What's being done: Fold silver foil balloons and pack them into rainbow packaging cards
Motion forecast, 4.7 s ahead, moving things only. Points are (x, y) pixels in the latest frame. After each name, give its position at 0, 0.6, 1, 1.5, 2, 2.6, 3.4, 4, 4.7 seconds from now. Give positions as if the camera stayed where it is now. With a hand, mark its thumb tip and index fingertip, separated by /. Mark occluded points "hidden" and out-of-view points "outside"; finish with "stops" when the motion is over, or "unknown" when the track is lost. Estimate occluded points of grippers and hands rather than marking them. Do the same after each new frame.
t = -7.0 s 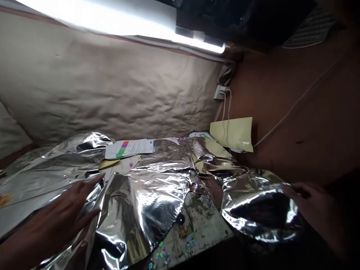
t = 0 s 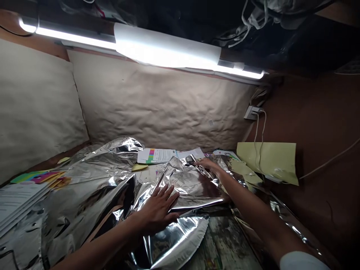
silver foil balloon: (187, 187) (187, 175) (186, 171) (184, 199) (185, 204) (186, 220) (190, 217) (188, 205) (191, 206)
left hand: (180, 217)/(180, 194) (171, 179)/(165, 153) (174, 158)/(171, 155) (184, 260)/(186, 246) (169, 252)/(180, 231) (166, 223)/(175, 200) (174, 220)/(182, 209) (167, 201)/(164, 192) (187, 219)/(182, 196)
right hand: (195, 163)/(197, 165) (195, 162)/(199, 161) (182, 144)/(180, 136) (196, 214)/(188, 210) (211, 221)/(207, 225) (217, 237)/(206, 214) (206, 209)/(216, 221) (207, 194)/(206, 195) (205, 197)/(202, 185)

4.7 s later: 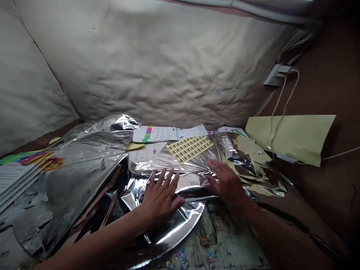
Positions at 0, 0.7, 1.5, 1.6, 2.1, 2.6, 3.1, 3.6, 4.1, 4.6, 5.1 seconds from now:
silver foil balloon: (188, 185) (178, 199) (189, 224) (186, 211) (175, 202) (180, 201) (194, 190) (191, 187) (194, 210) (200, 237) (203, 205)
left hand: (183, 198)/(179, 175) (174, 194)/(173, 177) (167, 202)/(168, 189) (167, 201)/(165, 190) (166, 209)/(157, 200) (175, 197)/(170, 187) (181, 214)/(182, 215) (177, 197)/(170, 205) (178, 236)/(195, 210) outside/(203, 237) (189, 209)/(191, 197)
right hand: (204, 177)/(202, 165) (192, 220)/(191, 193) (199, 214)/(198, 206) (202, 197)/(199, 193) (188, 186)/(191, 167) (191, 218)/(180, 209) (204, 204)/(200, 202) (199, 196)/(204, 173) (206, 220)/(206, 194) (222, 266)/(206, 241) (213, 215)/(211, 211)

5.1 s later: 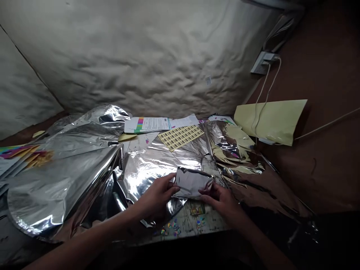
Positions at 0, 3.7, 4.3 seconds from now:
silver foil balloon: (193, 184) (215, 138) (203, 142)
rainbow packaging card: (147, 124) (154, 125) (164, 168)
left hand: (181, 187)/(183, 179) (158, 117)/(159, 119) (163, 149)/(168, 140)
right hand: (201, 191)/(200, 189) (218, 143)/(218, 142) (205, 146)/(207, 145)

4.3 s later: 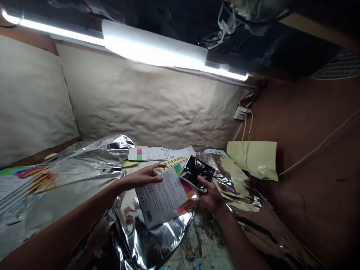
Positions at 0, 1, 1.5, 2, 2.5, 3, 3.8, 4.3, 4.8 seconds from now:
silver foil balloon: (198, 173) (188, 179) (202, 171) (199, 179) hidden hidden hidden hidden hidden
rainbow packaging card: (162, 197) (161, 183) (168, 174) (169, 170) (176, 178) (179, 168) (166, 222) (165, 227) (161, 232)
left hand: (164, 176)/(168, 168) (171, 172)/(179, 164) (173, 193)/(176, 160) (172, 187)/(177, 158) (175, 194)/(183, 165) (183, 189)/(169, 153) (162, 187)/(165, 185) (161, 190)/(164, 192) (161, 197)/(163, 192)
right hand: (200, 176)/(201, 175) (189, 184)/(189, 177) (204, 176)/(206, 171) (196, 178)/(194, 176) (200, 177)/(183, 176) (193, 182)/(205, 162) (179, 186)/(175, 184) (179, 190)/(176, 192) (173, 195)/(173, 194)

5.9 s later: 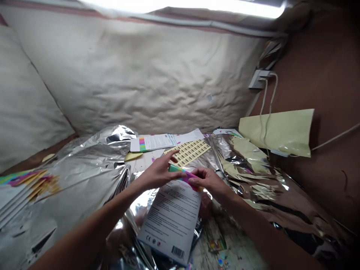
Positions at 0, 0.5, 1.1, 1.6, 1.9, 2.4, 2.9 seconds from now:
rainbow packaging card: (172, 214) (172, 204) (166, 195) (159, 129) outside outside outside
left hand: (185, 177)/(183, 156) (192, 174)/(189, 174) (186, 169)/(184, 168) (144, 135)/(145, 119) outside (20, 170)/(18, 168) unknown
right hand: (189, 182)/(190, 180) (194, 171)/(190, 173) (190, 164)/(184, 167) (220, 144)/(217, 131) unknown

